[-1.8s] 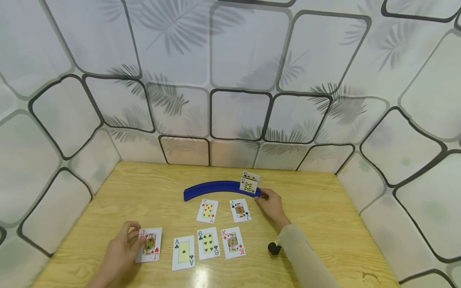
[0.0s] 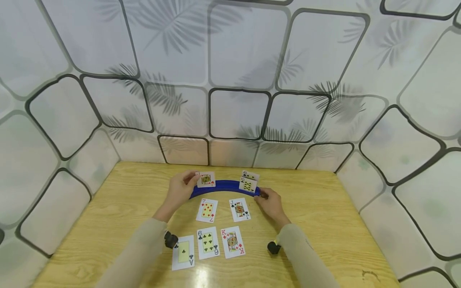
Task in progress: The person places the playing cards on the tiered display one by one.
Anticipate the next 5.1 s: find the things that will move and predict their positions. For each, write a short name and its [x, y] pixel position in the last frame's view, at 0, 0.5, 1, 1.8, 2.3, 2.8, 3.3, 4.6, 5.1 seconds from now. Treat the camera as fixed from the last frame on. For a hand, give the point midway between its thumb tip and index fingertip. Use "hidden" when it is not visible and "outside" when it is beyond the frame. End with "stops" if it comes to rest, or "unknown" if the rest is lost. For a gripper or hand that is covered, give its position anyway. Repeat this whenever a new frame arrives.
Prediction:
jack of hearts card: [205, 179] [218, 174] [225, 174] [229, 174] stops
left hand: [200, 175] [213, 169] [220, 168] [224, 169] [225, 172] [225, 171] [221, 171] [203, 204] [204, 207]

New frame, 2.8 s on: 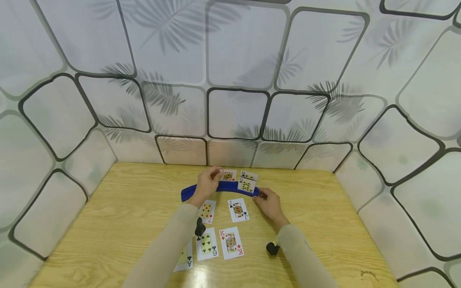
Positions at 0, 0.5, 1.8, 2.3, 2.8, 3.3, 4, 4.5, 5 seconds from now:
seven of diamonds card: [207, 211] [207, 211] [207, 211] [205, 211] [205, 211] [205, 212] [205, 211] [205, 208] [208, 202]
left hand: [223, 171] [219, 171] [201, 205] [202, 208] [202, 209] [202, 209] [202, 209] [202, 200] [205, 197]

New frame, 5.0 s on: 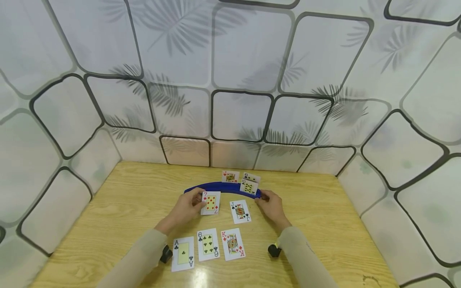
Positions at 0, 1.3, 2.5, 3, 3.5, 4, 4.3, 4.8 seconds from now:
seven of diamonds card: [210, 202] [225, 185] [230, 184] stops
left hand: [207, 198] [220, 183] [226, 182] [226, 183] [225, 184] [225, 183] [221, 182] [204, 190]

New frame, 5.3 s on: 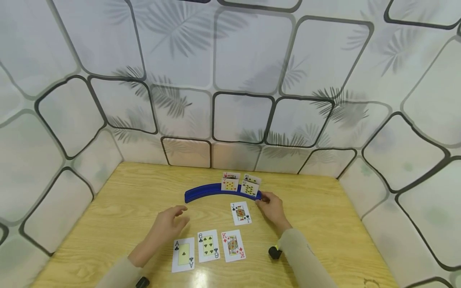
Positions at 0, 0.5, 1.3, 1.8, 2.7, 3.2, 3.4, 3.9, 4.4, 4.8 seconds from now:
left hand: [188, 213] [181, 239] [182, 252] [182, 252] [182, 250] [183, 249] [182, 249] stops

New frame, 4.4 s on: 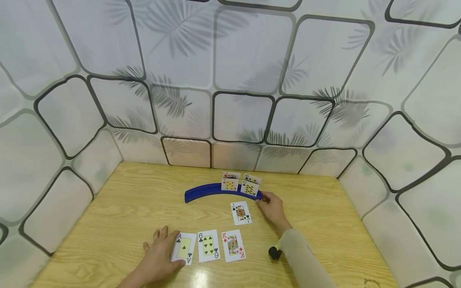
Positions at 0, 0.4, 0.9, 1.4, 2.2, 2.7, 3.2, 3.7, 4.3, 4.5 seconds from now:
ace of clubs card: [184, 248] [184, 248] [182, 245] [184, 225] [194, 190] [203, 179] [208, 175] stops
left hand: [183, 246] [184, 246] [178, 237] [180, 220] [190, 186] [199, 175] [205, 172] stops

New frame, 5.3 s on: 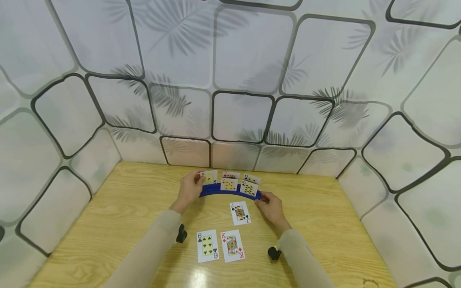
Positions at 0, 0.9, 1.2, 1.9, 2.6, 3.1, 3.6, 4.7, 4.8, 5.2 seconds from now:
left hand: [206, 174] [197, 182] [199, 200] [202, 229] [204, 242] stops

